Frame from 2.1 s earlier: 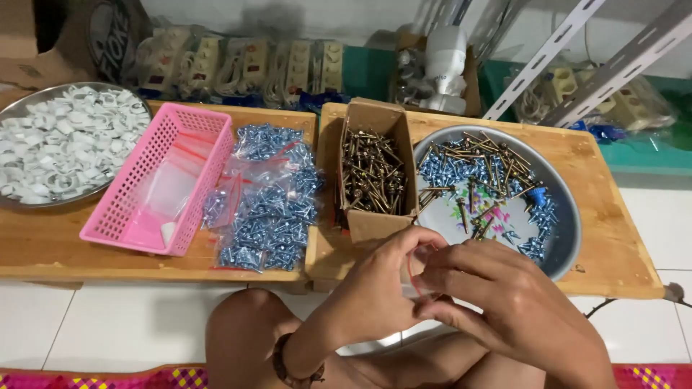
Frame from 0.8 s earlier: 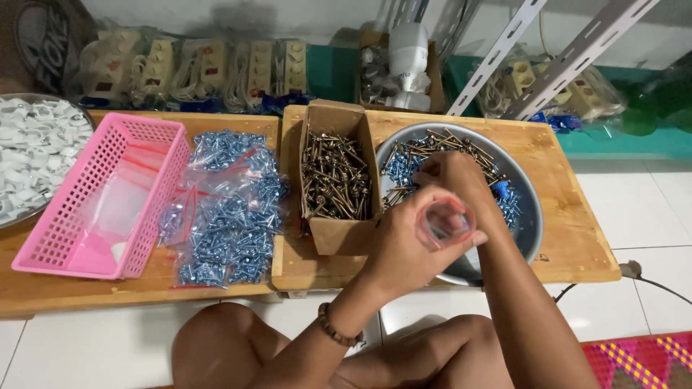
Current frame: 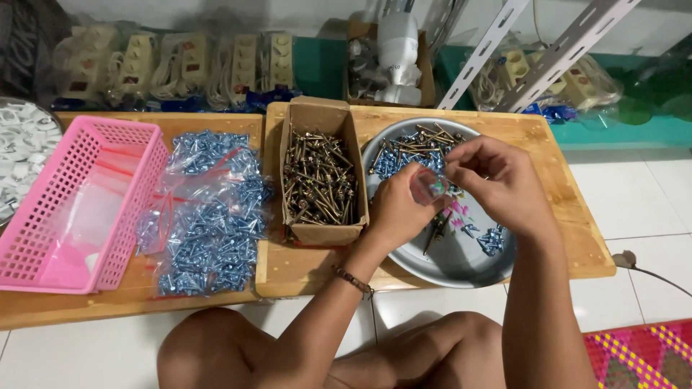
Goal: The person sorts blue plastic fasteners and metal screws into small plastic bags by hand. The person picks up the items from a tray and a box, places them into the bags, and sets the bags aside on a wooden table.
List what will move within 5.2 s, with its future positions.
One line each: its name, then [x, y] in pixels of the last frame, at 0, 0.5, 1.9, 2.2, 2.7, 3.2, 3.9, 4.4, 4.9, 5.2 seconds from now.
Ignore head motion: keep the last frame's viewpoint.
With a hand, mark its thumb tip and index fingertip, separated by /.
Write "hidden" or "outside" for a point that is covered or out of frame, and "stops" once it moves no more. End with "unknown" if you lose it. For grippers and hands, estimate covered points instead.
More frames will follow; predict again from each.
small clear zip bag with red seal: [430, 188] [411, 181] [422, 185] [418, 182] [420, 183] [421, 184] [422, 183] [416, 180] [420, 184] [423, 186]
left hand: [451, 200]/[436, 184] [436, 188]/[420, 177] [439, 195]/[429, 174] [442, 191]/[426, 175] [443, 195]/[429, 179] [442, 194]/[428, 179] [441, 193]/[428, 177] [440, 187]/[425, 173] [442, 195]/[428, 179] [441, 197]/[429, 178]
right hand: [451, 176]/[448, 158] [427, 165]/[423, 158] [432, 173]/[431, 164] [438, 153]/[437, 148] [423, 181]/[421, 174] [429, 170]/[428, 164] [454, 150]/[457, 134] [438, 166]/[438, 156] [449, 174]/[441, 162] [458, 164]/[461, 146]

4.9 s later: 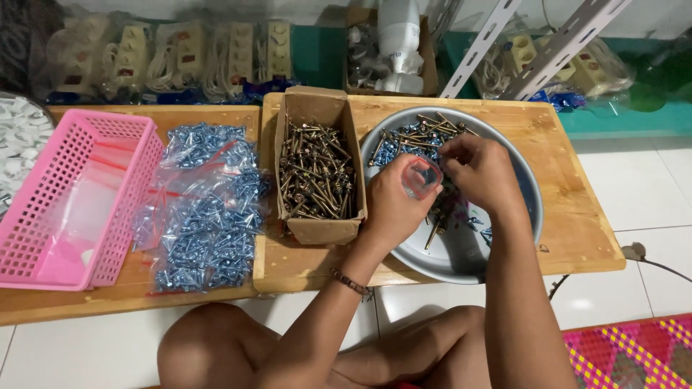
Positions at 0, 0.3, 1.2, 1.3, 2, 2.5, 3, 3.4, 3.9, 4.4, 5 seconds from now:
small clear zip bag with red seal: [421, 178] [423, 180] [435, 176] [432, 176] [428, 172] [422, 169] [424, 169] [425, 174] stops
left hand: [443, 189]/[429, 173] [442, 192]/[430, 172] [459, 190]/[451, 173] [456, 186]/[447, 173] [443, 185]/[437, 164] [444, 179]/[434, 166] [444, 179]/[435, 166] [442, 185]/[434, 164] [445, 182]/[437, 168] [446, 182]/[437, 168] [447, 187]/[436, 169]
right hand: [450, 168]/[442, 156] [459, 158]/[463, 139] [427, 184]/[428, 177] [430, 186]/[429, 179] [449, 161]/[445, 155] [433, 174]/[432, 170] [452, 159]/[451, 150] [438, 165]/[439, 157] [439, 171]/[435, 166] [437, 188]/[437, 183] [442, 170]/[448, 157]

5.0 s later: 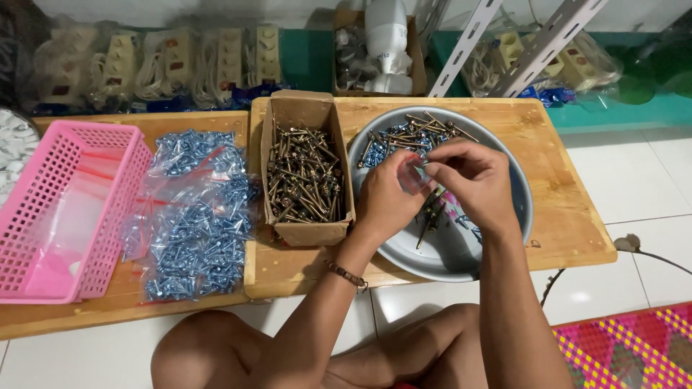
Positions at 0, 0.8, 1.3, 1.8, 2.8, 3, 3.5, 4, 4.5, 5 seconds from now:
small clear zip bag with red seal: [413, 174] [400, 166] [405, 169] stops
left hand: [432, 186]/[420, 168] [426, 173]/[415, 162] [426, 176]/[415, 165] [425, 177]/[416, 164] [425, 182]/[416, 164] [428, 184]/[415, 165] [424, 173]/[413, 163] stops
right hand: [426, 169]/[431, 156] [411, 183]/[413, 180] [437, 152]/[442, 138] [429, 155]/[430, 145] [441, 156]/[445, 142] [422, 167]/[423, 155] [410, 172]/[411, 169] [409, 174]/[408, 169] [434, 163]/[429, 150] [429, 149]/[426, 143]

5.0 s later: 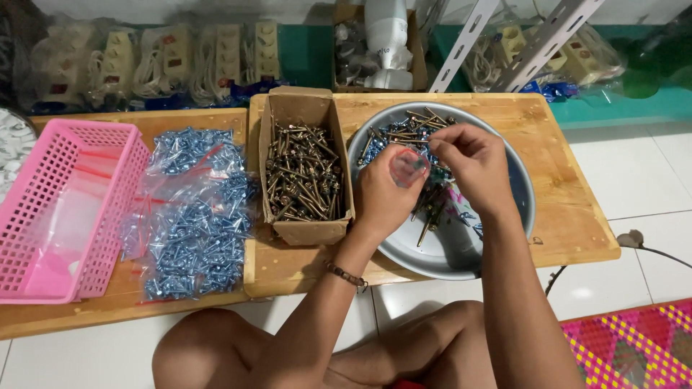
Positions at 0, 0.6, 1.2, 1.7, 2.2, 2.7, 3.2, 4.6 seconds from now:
right hand: [432, 146]/[430, 140] [421, 181]/[421, 177] [440, 156]/[444, 146] [431, 151]/[429, 144] [431, 158]/[428, 147] [440, 146]/[437, 142] stops

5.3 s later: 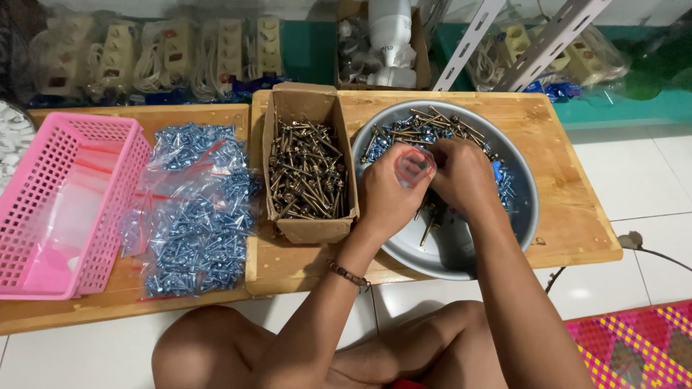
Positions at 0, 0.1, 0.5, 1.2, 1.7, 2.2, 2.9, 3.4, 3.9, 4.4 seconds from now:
right hand: [423, 165]/[431, 161] [422, 165]/[430, 159] [424, 165]/[429, 162] [427, 156]/[424, 149] [429, 166]/[432, 164] [425, 173]/[430, 169] [426, 162]/[433, 148] [417, 164]/[420, 155] [407, 163]/[409, 153] [433, 157]/[429, 142]

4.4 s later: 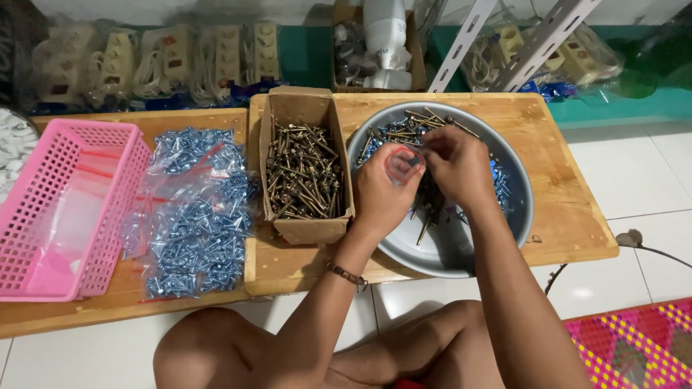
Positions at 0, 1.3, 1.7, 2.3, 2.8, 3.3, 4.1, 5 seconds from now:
right hand: [427, 157]/[423, 142] [411, 169]/[412, 160] [432, 147]/[429, 133] [426, 146]/[426, 136] [416, 176]/[415, 171] [429, 148]/[428, 140] [430, 163]/[432, 156] [439, 139]/[440, 130]

